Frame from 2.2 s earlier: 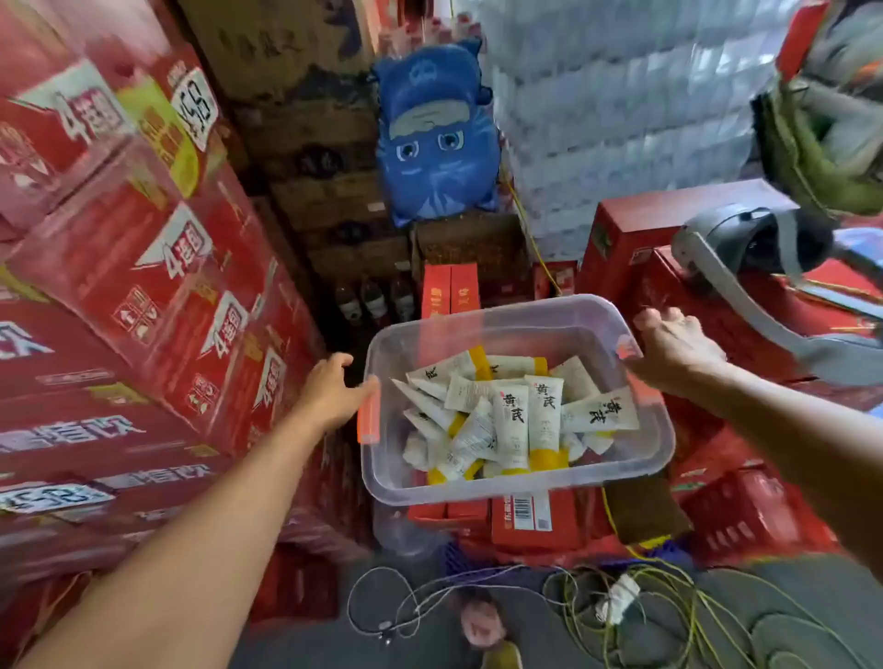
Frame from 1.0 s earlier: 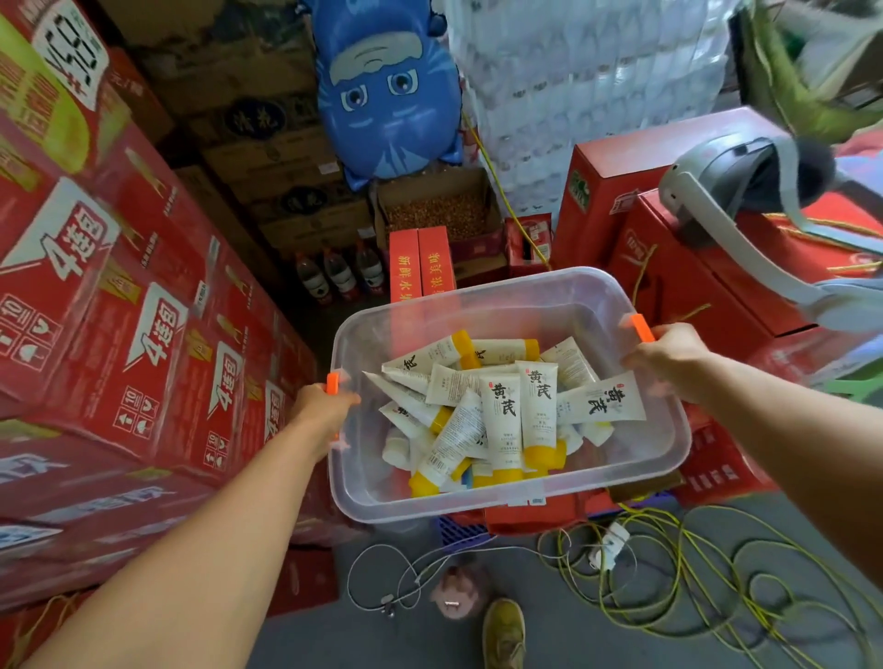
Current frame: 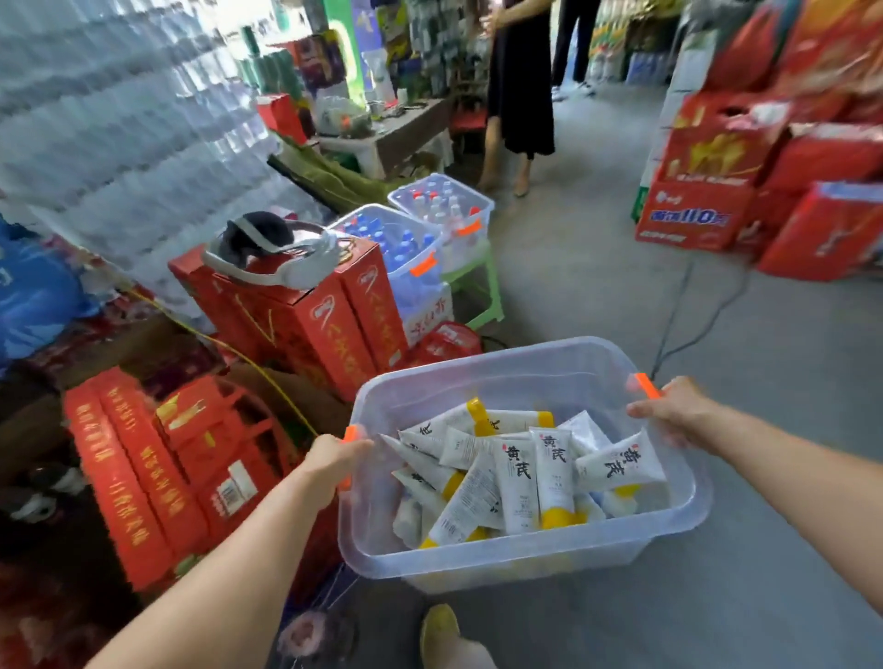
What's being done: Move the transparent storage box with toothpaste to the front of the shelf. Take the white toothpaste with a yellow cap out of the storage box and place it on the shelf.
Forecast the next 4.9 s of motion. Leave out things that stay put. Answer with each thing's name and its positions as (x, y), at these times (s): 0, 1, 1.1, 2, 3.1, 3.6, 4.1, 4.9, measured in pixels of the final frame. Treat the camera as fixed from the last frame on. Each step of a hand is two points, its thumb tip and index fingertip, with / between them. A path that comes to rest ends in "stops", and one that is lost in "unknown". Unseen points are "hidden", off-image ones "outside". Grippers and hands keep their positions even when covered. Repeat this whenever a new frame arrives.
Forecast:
transparent storage box with orange latches: (521, 462) outside outside outside outside outside outside outside
white toothpaste tube with yellow cap: (555, 476) (555, 476) (555, 476) (555, 476) (555, 476) (555, 476) outside outside
white toothpaste tube with yellow cap: (464, 505) (464, 505) (464, 505) (464, 505) (464, 505) (464, 505) outside outside
left hand: (371, 438)/(362, 461) outside/(871, 235) outside outside outside outside outside outside
right hand: (625, 418)/(652, 412) outside outside outside outside outside outside outside

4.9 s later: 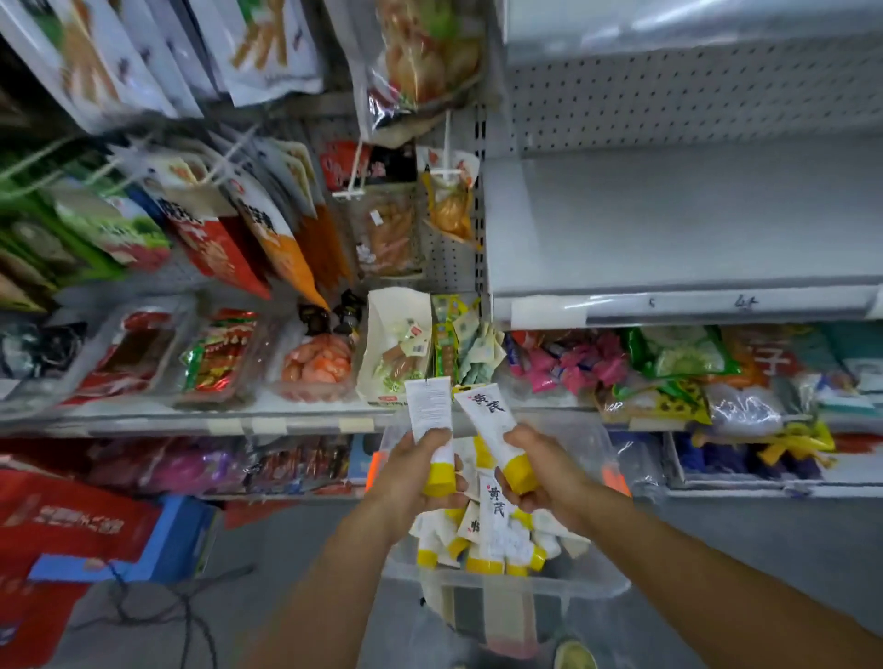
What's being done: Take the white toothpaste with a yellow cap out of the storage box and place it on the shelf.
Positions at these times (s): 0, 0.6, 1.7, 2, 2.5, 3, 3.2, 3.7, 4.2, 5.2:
white toothpaste tube with yellow cap: (498, 435) (540, 74) outside outside stops
white toothpaste tube with yellow cap: (433, 433) (399, 130) outside outside outside outside outside stops
white toothpaste tube with yellow cap: (555, 524) (555, 524) (555, 524) (555, 524) (555, 524) (555, 524) (555, 524) (555, 524) (542, 506) (521, 444)
white toothpaste tube with yellow cap: hidden hidden hidden hidden hidden hidden hidden (466, 531) (466, 511) (449, 460)
left hand: (450, 434)/(451, 438) (437, 150)/(413, 116) outside outside outside outside outside (440, 265)/(436, 255) (479, 501)/(463, 498) (478, 470)/(471, 462)
right hand: (507, 436)/(497, 450) (530, 146)/(515, 98) outside outside outside outside outside (522, 277)/(518, 250) (540, 507)/(536, 497) (501, 418)/(520, 424)

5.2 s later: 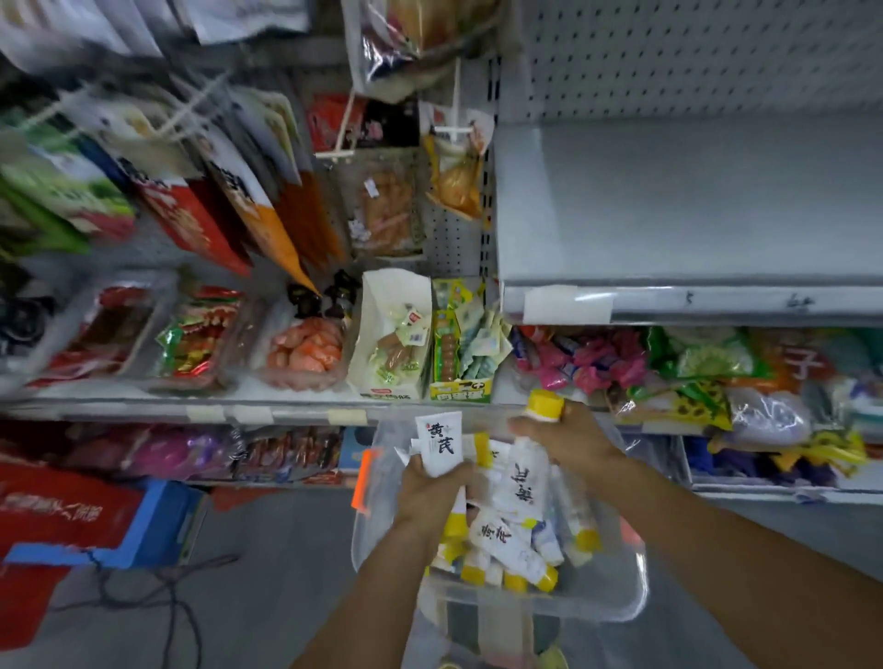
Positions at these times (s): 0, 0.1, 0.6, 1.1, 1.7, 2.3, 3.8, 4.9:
white toothpaste tube with yellow cap: (530, 458) (514, 424) (458, 327) hidden outside outside outside outside
white toothpaste tube with yellow cap: (446, 473) (428, 460) (306, 258) hidden hidden outside outside hidden
left hand: (478, 481)/(470, 471) (462, 465)/(452, 454) (399, 272)/(372, 232) outside outside outside outside (439, 429)/(436, 414)
right hand: (506, 424)/(528, 432) (513, 382)/(525, 401) (476, 372)/(478, 361) outside outside outside outside (533, 406)/(526, 398)

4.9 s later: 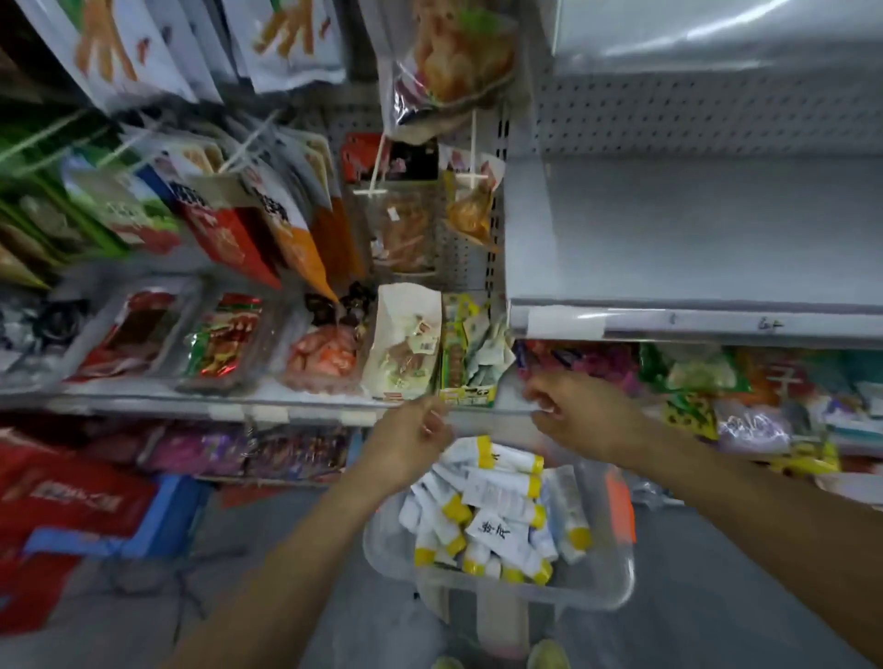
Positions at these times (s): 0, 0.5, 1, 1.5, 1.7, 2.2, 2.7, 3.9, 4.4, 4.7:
white toothpaste tube with yellow cap: (502, 499) (502, 499) (513, 504) (524, 427) (542, 376) (869, 8) outside outside stops
white toothpaste tube with yellow cap: (439, 519) (438, 515) (443, 493) (451, 426) (451, 372) (619, 1) outside outside outside outside
left hand: (453, 430)/(450, 417) (449, 511)/(446, 509) (452, 486)/(452, 498) (471, 427)/(463, 424) (460, 370)/(457, 364) (683, 77)/(616, 17) outside outside outside outside
right hand: (534, 411)/(528, 405) (523, 513)/(522, 498) (512, 505)/(516, 518) (529, 443)/(521, 448) (562, 385)/(536, 401) outside/(838, 43) outside outside outside outside

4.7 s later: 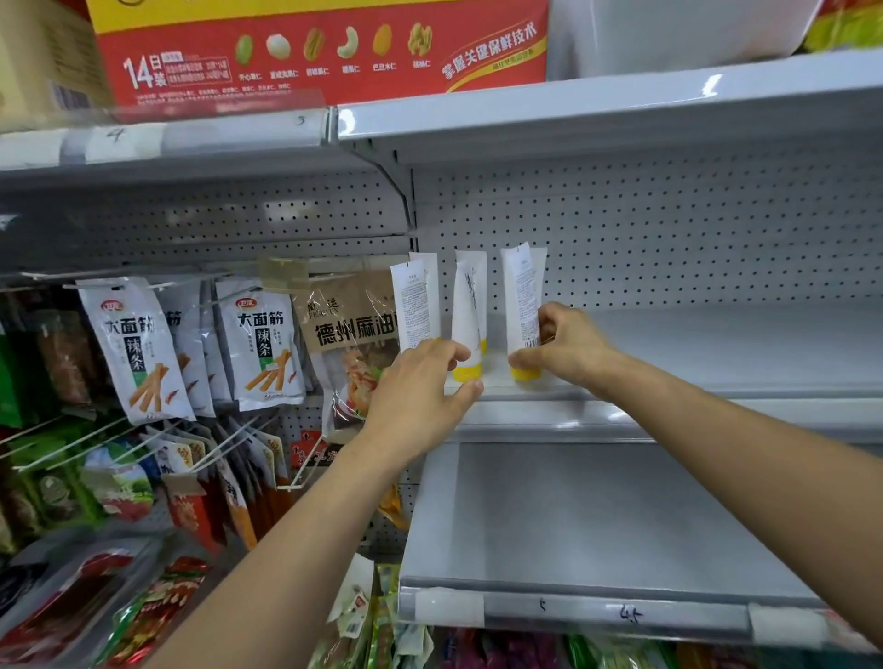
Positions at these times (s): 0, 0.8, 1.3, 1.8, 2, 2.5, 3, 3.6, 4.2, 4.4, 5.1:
white toothpaste tube with yellow cap: outside outside outside outside outside outside outside outside (344, 597) (355, 536) (588, 298)
white toothpaste tube with yellow cap: outside outside outside outside outside outside outside outside (293, 606) (316, 548) (491, 348)
left hand: (479, 377)/(468, 351) (462, 388)/(457, 359) (379, 591)/(382, 567) outside outside outside outside outside (304, 625)/(307, 568) (332, 568)/(323, 503) (526, 367)/(477, 312)
right hand: (510, 363)/(522, 332) (526, 378)/(543, 337) (422, 610)/(420, 570) outside outside outside outside outside (343, 640)/(356, 608) (357, 587)/(370, 537) (569, 345)/(576, 311)

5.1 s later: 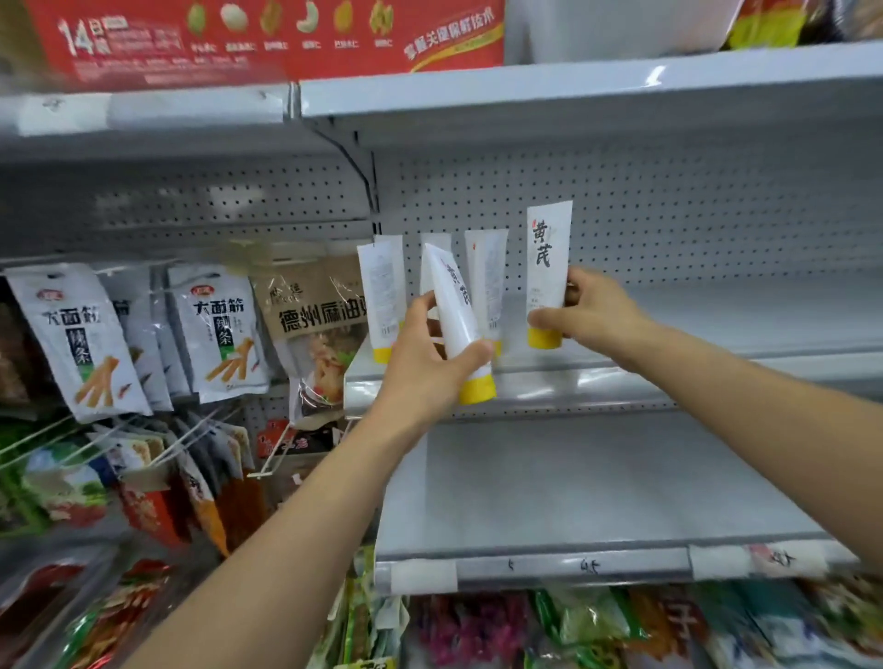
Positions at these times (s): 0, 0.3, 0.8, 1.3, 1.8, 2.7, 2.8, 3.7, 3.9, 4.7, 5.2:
white toothpaste tube with yellow cap: (548, 273) (547, 288) (541, 278) (575, 265) (575, 265) (575, 265) (575, 265) hidden hidden hidden hidden
white toothpaste tube with yellow cap: (459, 323) (473, 316) (475, 308) (495, 300) (547, 278) (539, 293) (541, 293) hidden hidden hidden hidden
left hand: (493, 338)/(445, 289) (509, 329)/(460, 286) (509, 322)/(461, 280) (532, 316)/(507, 286) (532, 320)/(514, 296) (507, 367)/(497, 341) (505, 373)/(496, 346) outside outside outside outside
right hand: (531, 318)/(536, 286) (531, 326)/(537, 295) (527, 315)/(530, 284) (537, 339)/(527, 310) (545, 332)/(550, 301) (533, 349)/(543, 315) (541, 345)/(555, 308) outside outside outside outside

